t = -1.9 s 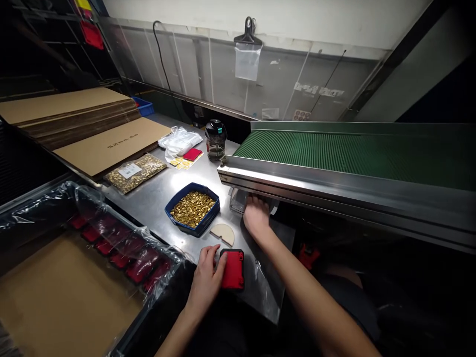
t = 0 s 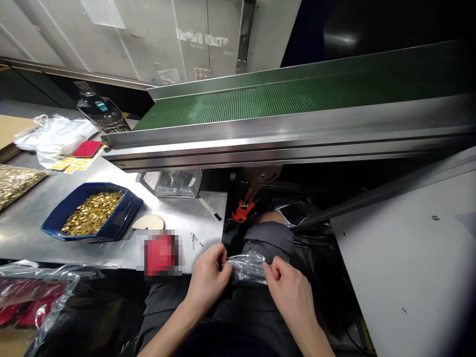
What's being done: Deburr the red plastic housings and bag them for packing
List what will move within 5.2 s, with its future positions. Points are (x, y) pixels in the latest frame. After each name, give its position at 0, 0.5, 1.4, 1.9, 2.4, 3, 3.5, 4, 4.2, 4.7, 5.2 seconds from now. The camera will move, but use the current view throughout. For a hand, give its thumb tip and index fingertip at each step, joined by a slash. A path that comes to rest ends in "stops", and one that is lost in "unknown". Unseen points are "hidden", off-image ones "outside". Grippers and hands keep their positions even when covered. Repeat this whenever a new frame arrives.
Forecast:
red plastic housing: (161, 254) (161, 254) (155, 315) (170, 312) (176, 316) (183, 348) (167, 355) (166, 353) outside (160, 352) (168, 353)
single clear plastic bag: (247, 268) (214, 308) (148, 315) (160, 309) (172, 313) (186, 340) (170, 345) (168, 344) (158, 356) (165, 344) (175, 343)
left hand: (229, 266)/(229, 267) (198, 308)/(189, 321) (135, 322)/(139, 346) (145, 324)/(148, 330) (175, 339)/(183, 338) outside/(199, 304) (140, 355)/(183, 295) (157, 335)/(183, 311) (146, 352)/(184, 310) (165, 327)/(176, 308) (184, 306)/(191, 314)
right hand: (266, 265)/(276, 281) (224, 282)/(228, 294) (172, 329)/(166, 330) (181, 326)/(180, 328) (201, 321)/(195, 322) (193, 326)/(190, 344) (198, 318)/(207, 322) (184, 339)/(189, 266) (190, 308)/(182, 311) (186, 314)/(186, 303) (214, 325)/(194, 307)

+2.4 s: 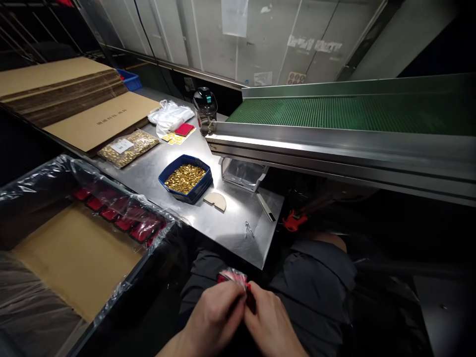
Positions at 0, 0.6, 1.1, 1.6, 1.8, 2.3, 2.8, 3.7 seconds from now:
red plastic housing: (234, 283) (244, 311) (232, 309) (227, 307) (224, 309) (223, 303) (226, 308) (237, 315)
single clear plastic bag: (233, 279) (248, 307) (235, 302) (230, 302) (224, 305) (228, 299) (233, 304) (239, 312)
left hand: (242, 301)/(248, 303) (255, 350)/(259, 284) (219, 296)/(240, 270) (224, 289)/(240, 282) (221, 297)/(242, 282) (233, 287)/(237, 277) (242, 279)/(243, 288) (247, 300)/(259, 292)
right hand: (251, 299)/(245, 297) (256, 299)/(249, 312) (261, 296)/(264, 302) (247, 305)/(253, 247) (250, 283)/(243, 281) (243, 285)/(243, 277) (267, 309)/(253, 284) (257, 294)/(256, 297)

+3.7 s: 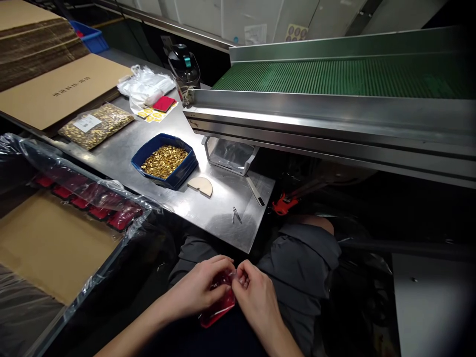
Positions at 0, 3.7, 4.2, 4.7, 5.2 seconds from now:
slim metal utility knife: (255, 191) (255, 191) (253, 188) (259, 210) (229, 230)
half-round wooden piece: (200, 185) (200, 185) (200, 185) (204, 189) (225, 227)
left hand: (228, 288)/(240, 279) (241, 211)/(235, 205) (216, 200)/(221, 202) (207, 191)/(211, 182) (231, 220)/(237, 220)
right hand: (240, 279)/(238, 282) (296, 241)/(292, 238) (257, 195)/(258, 191) (257, 219)/(257, 223) (235, 246)/(232, 238)

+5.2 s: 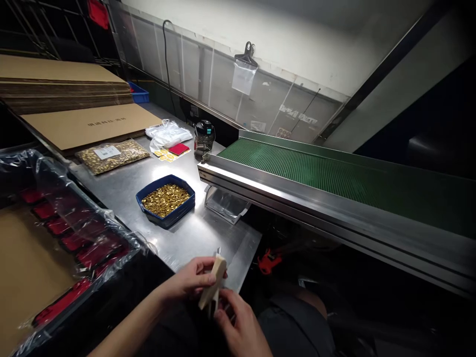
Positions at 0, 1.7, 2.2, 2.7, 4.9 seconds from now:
orange-handled deburring knife: (269, 263) (238, 286) (248, 271) (258, 258) (243, 258)
half-round wooden piece: (213, 282) (209, 219) (210, 219) (209, 219) (207, 225)
left hand: (222, 275)/(224, 275) (216, 218)/(216, 212) (212, 221)/(214, 214) (212, 221)/(213, 214) (206, 233)/(218, 210)
right hand: (219, 307)/(216, 297) (237, 294)/(250, 297) unknown

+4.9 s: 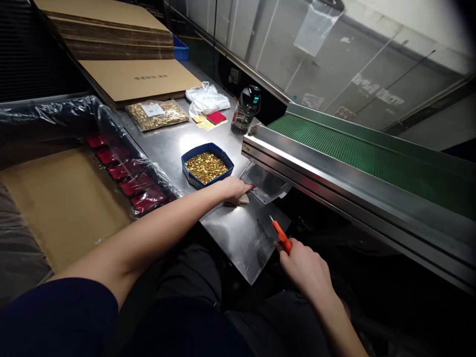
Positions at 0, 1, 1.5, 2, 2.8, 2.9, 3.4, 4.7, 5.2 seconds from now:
orange-handled deburring knife: (283, 238) (264, 270) (257, 245) (295, 262) (293, 248) stops
half-round wooden piece: (242, 198) (183, 145) (179, 150) stops
stack of clear plastic bags: (265, 185) (265, 185) (265, 185) (265, 185) (264, 185) (264, 186) (258, 192) (250, 198) (251, 198)
left hand: (240, 205)/(253, 187) (193, 148)/(187, 142) (242, 177)/(241, 176) (261, 193)/(260, 188) (253, 195)/(251, 197) (251, 197)/(249, 199) (244, 211)/(244, 214) (240, 198)/(240, 201) (237, 190)/(232, 185)
right hand: (282, 245)/(288, 254) (280, 287)/(269, 274) (270, 258)/(259, 244) (300, 270)/(295, 252) (299, 247)/(304, 247) (307, 254)/(309, 256) (273, 210)/(259, 214) (251, 211)/(247, 212) unknown

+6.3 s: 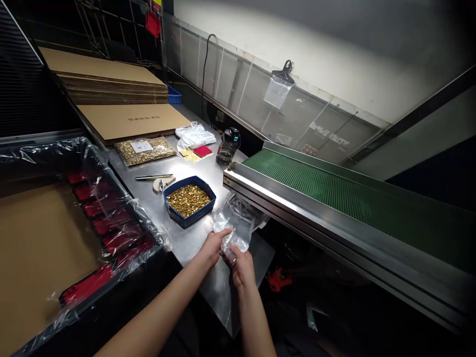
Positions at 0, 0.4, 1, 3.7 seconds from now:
stack of clear plastic bags: (233, 230) (232, 230) (221, 245) (168, 169)
left hand: (229, 227)/(231, 228) (228, 224)/(230, 226) (217, 238)/(215, 234) (163, 158)/(138, 147)
right hand: (231, 243)/(232, 240) (233, 243)/(231, 244) (248, 248)/(247, 248) (265, 276)/(260, 283)

